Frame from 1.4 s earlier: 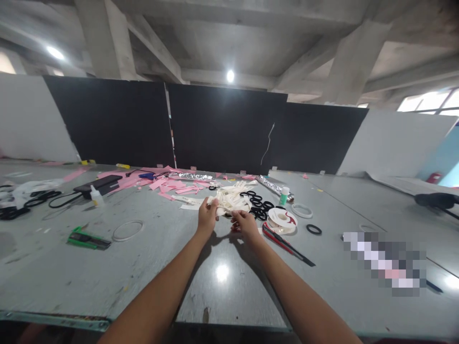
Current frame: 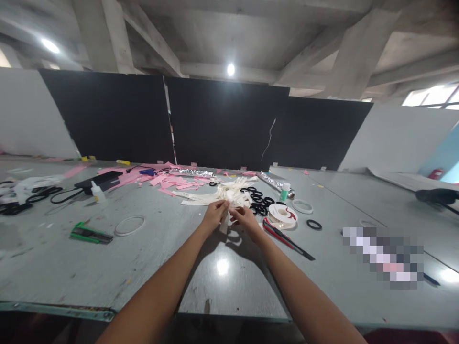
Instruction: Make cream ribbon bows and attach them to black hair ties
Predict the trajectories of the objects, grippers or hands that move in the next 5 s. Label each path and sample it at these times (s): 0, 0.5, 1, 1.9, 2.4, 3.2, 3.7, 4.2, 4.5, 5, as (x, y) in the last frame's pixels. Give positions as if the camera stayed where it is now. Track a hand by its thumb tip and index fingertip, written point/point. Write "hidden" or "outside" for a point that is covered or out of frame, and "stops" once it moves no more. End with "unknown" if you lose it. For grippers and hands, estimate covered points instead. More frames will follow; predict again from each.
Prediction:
left hand: (230, 201)/(228, 211) (232, 203)/(231, 210) (237, 212)/(232, 216) (233, 206)/(232, 208) (226, 199)/(222, 205) (223, 199)/(220, 205) (213, 192)/(219, 192) (234, 208)/(230, 206) (236, 208)/(233, 210) (236, 206)/(232, 210)
right hand: (229, 209)/(230, 210) (229, 214)/(233, 217) (241, 202)/(243, 196) (246, 205)/(243, 204) (241, 202)/(241, 195) (244, 200)/(247, 205) (242, 200)/(244, 202) (239, 202)/(240, 204) (239, 204)/(241, 206) (242, 201)/(244, 204)

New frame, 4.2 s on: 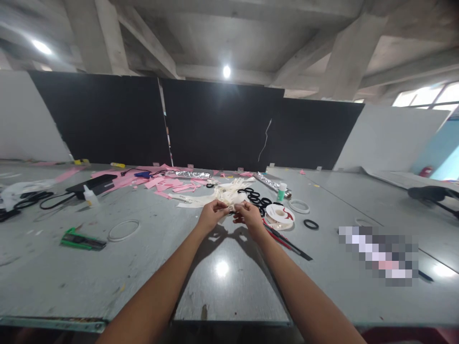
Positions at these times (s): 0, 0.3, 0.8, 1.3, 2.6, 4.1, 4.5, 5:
cream ribbon bow: (230, 208) (231, 212) (231, 210) (232, 209) (223, 219) (233, 214) (230, 212) (235, 210)
left hand: (231, 210)/(227, 207) (232, 210)/(229, 212) (232, 208)/(229, 212) (229, 207)/(226, 209) (225, 209)/(220, 204) (234, 221)/(232, 210) (227, 216)/(227, 212) (233, 216)/(232, 208)
right hand: (236, 204)/(237, 206) (235, 205)/(238, 208) (239, 202)/(241, 206) (236, 204)/(237, 207) (224, 222)/(230, 229) (237, 206)/(237, 205) (234, 208)/(235, 205) (239, 205)/(239, 207)

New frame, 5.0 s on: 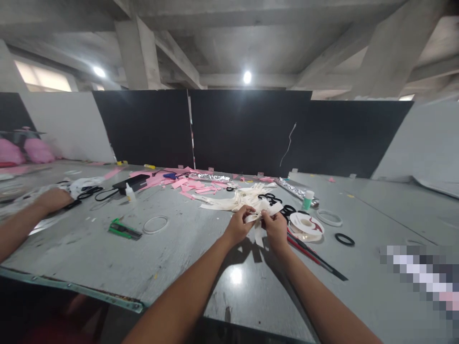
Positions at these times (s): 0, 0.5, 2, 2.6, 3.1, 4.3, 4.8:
cream ribbon bow: (258, 216) (259, 216) (253, 212) (252, 217) (249, 219) (248, 227) (250, 225)
left hand: (256, 221)/(255, 213) (254, 214)/(253, 213) (248, 213)/(247, 212) (249, 212)/(247, 213) (247, 209)/(244, 214) (251, 224)/(247, 225) (248, 228)/(251, 222)
right hand: (262, 210)/(262, 213) (265, 209)/(264, 212) (261, 212)/(261, 212) (255, 214)/(255, 218) (246, 224)/(247, 221) (247, 227)/(248, 232) (258, 215)/(255, 221)

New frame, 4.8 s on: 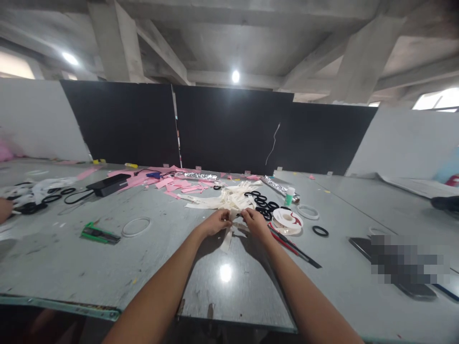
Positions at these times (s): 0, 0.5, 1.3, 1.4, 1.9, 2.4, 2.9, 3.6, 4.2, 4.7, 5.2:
cream ribbon bow: (234, 222) (229, 232) stops
thin white tape roll: (136, 226) (136, 226) (136, 226) (150, 228) (227, 223) (236, 206) (234, 206) (235, 209) (230, 208) stops
left hand: (232, 225)/(236, 219) (225, 212)/(227, 208) (142, 234)/(142, 236) (153, 230)/(154, 233) (229, 208)/(230, 206) (233, 218)/(229, 213) (231, 221)/(232, 217) (235, 219)/(235, 219) (235, 219)/(235, 218) (232, 221)/(235, 218) (232, 211)/(234, 209)
right hand: (242, 211)/(240, 218) (251, 212)/(247, 210) (242, 212)/(242, 219) (241, 213)/(240, 217) (243, 211)/(242, 202) (236, 215)/(234, 210) (234, 215)/(235, 212) (236, 215)/(234, 213) (235, 216)/(233, 209) (233, 216)/(234, 209) (232, 219)/(231, 214)

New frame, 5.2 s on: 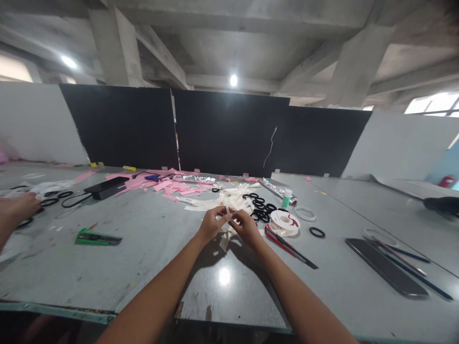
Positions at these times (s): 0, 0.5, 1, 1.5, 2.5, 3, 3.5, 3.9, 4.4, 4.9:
cream ribbon bow: (227, 234) (227, 234) (227, 234) (227, 234) (227, 234) (227, 234) (230, 226) stops
thin white tape roll: (227, 209) (228, 210) (226, 212) (228, 213) (221, 210) (193, 214) (197, 217) stops
left hand: (230, 214)/(232, 211) (234, 221)/(234, 223) (234, 222)/(237, 216) (234, 219)/(236, 221) (232, 218)/(232, 222) (209, 215)/(207, 212) (227, 228)/(226, 225) (232, 221)/(234, 214) (233, 221)/(233, 215) (235, 223)/(235, 218)
right hand: (230, 221)/(229, 217) (233, 217)/(232, 208) (233, 217)/(233, 215) (235, 216)/(235, 217) (232, 216)/(231, 218) (241, 213)/(240, 212) (238, 215)/(239, 207) (235, 217)/(232, 216) (236, 219)/(237, 211) (235, 220)/(238, 213)

